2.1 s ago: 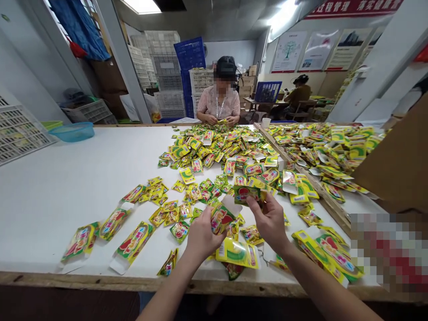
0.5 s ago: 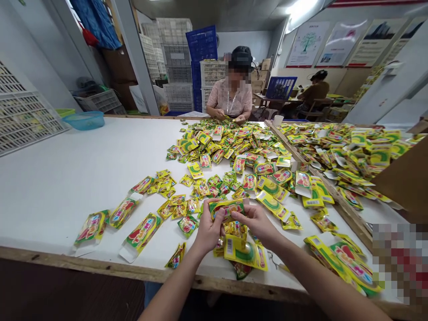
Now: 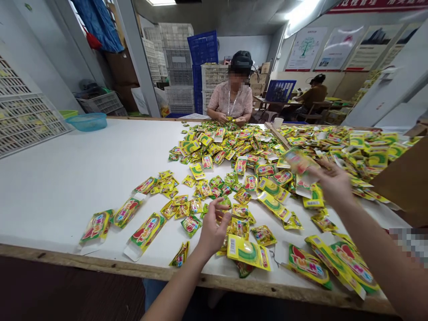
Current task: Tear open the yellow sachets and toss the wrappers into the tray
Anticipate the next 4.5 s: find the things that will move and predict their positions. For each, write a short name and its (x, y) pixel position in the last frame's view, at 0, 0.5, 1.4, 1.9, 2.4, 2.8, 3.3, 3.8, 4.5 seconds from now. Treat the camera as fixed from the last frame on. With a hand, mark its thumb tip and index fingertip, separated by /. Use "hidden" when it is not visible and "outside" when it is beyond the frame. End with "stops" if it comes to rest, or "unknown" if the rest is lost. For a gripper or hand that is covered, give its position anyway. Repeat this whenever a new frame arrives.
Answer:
yellow-green watermelon carton: (127, 210) (127, 210) (127, 210) (128, 204) (232, 203) (233, 210) (233, 204) (235, 205) hidden
small yellow-green sachets: (215, 183) (217, 184) (236, 207) (251, 202) (253, 196) (248, 203) hidden hidden hidden
left hand: (228, 214)/(223, 202) (202, 195)/(206, 185) (228, 203)/(224, 201) (159, 196)/(143, 193) (237, 208)/(226, 197) (234, 212)/(229, 201) (237, 210)/(227, 199) (236, 211)/(227, 198) (200, 190)/(195, 186)
right hand: (305, 169)/(314, 164) (227, 189)/(219, 182) (236, 207)/(234, 206) (246, 202)/(246, 198) (244, 198)/(245, 201) (239, 209)/(238, 203) (242, 200)/(240, 200) (233, 206)/(235, 205) (253, 171)/(252, 168)

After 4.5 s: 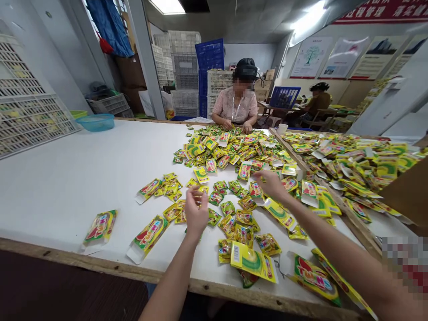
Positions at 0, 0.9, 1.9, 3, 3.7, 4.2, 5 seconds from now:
yellow-green watermelon carton: (100, 228) (100, 228) (100, 228) (121, 219) (208, 200) (237, 211) (243, 216)
small yellow-green sachets: (241, 191) (251, 202) (241, 209) (247, 215) (266, 200) (263, 205) hidden
left hand: (206, 194)/(201, 189) (210, 198)/(210, 193) (238, 211)/(230, 211) (107, 225)/(128, 209) (207, 210)/(200, 203) (236, 221)/(230, 210) (243, 228)/(235, 218)
right hand: (258, 177)/(257, 173) (249, 202)/(251, 200) (241, 208)/(244, 208) (248, 211)/(246, 212) (271, 198)/(268, 200) (259, 209)/(255, 201) (251, 210)/(250, 212)

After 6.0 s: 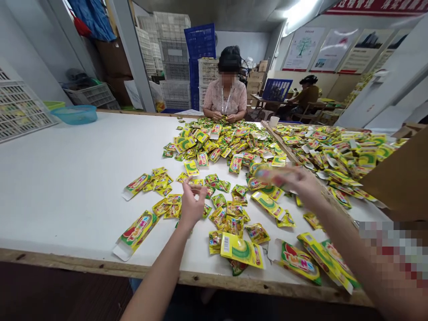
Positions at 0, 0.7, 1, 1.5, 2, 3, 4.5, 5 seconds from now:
yellow-green watermelon carton: (261, 181) (261, 181) (261, 181) (261, 181) (263, 181) (231, 199) (240, 201) hidden
small yellow-green sachets: (219, 201) (217, 206) (230, 200) (238, 199) (302, 182) (256, 189) hidden hidden
left hand: (206, 187)/(196, 179) (193, 191)/(197, 183) (201, 189)/(200, 185) (232, 205)/(230, 196) (262, 182)/(255, 173) (230, 210)/(227, 193) (234, 201)/(231, 197) (212, 193)/(213, 185)
right hand: (277, 177)/(284, 172) (221, 212)/(211, 206) (230, 202)/(225, 202) (240, 196)/(239, 197) (286, 181)/(284, 185) (252, 197)/(252, 192) (243, 199)/(252, 183) (279, 173)/(278, 169)

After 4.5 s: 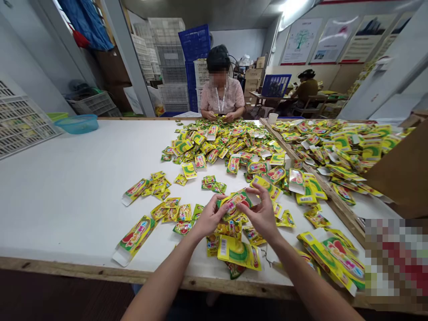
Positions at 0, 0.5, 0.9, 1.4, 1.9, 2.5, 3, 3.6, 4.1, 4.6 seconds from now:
yellow-green watermelon carton: (136, 191) (136, 191) (136, 191) (136, 191) (136, 191) (205, 196) (217, 196) (221, 207) (223, 210) (226, 212)
small yellow-green sachets: hidden (233, 211) (235, 207) (222, 207) (236, 202) (239, 207) (227, 220) (241, 198) (237, 207) hidden
left hand: (229, 203)/(227, 198) (208, 196)/(209, 188) (221, 207)/(221, 203) (218, 194)/(214, 199) (187, 181)/(181, 178) (197, 199)/(209, 197) (220, 200)/(218, 195) (227, 213)/(219, 201) (223, 213)/(221, 201) (230, 218)/(224, 203)
right hand: (238, 201)/(248, 183) (274, 172)/(274, 169) (234, 213)/(234, 204) (223, 206)/(223, 203) (235, 199)/(235, 200) (240, 204)/(235, 206) (224, 222)/(219, 215) (240, 201)/(238, 196) (233, 207)/(231, 202) (232, 205)/(232, 209)

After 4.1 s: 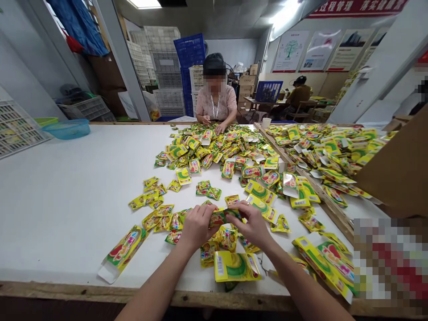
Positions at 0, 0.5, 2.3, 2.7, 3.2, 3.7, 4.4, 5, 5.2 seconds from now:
yellow-green watermelon carton: (124, 251) (124, 251) (124, 251) (124, 251) (124, 251) (124, 251) (219, 196) (218, 209) (221, 210)
small yellow-green sachets: (232, 200) (232, 200) (232, 200) (234, 207) (220, 211) (221, 219) (226, 217) (243, 203) (239, 205)
left hand: (217, 220)/(215, 207) (225, 225)/(218, 209) (173, 193)/(164, 186) (209, 209)/(207, 198) (208, 208)/(206, 205) (182, 224)/(175, 211) (206, 207)/(204, 190) (215, 213)/(212, 199) (227, 217)/(217, 204)

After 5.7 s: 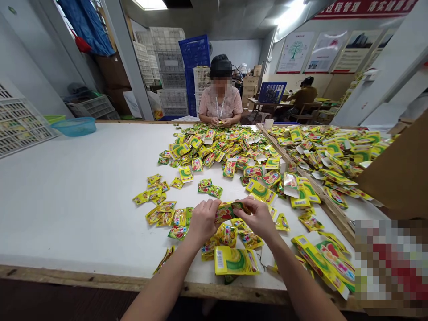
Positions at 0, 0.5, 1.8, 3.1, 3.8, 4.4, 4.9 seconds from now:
small yellow-green sachets: hidden hidden (213, 191) (213, 191) (212, 191) (233, 202) (252, 196)
left hand: (223, 216)/(218, 204) (227, 216)/(218, 205) (219, 207)/(217, 202) (217, 226)/(212, 206) (184, 191)/(178, 183) (197, 187)/(201, 192) (260, 263)/(248, 242)
right hand: (232, 207)/(233, 204) (232, 205)/(231, 204) (226, 204)/(231, 208) (214, 177)/(228, 168) (209, 194)/(211, 186) (227, 205)/(229, 199) (247, 191)/(252, 193)

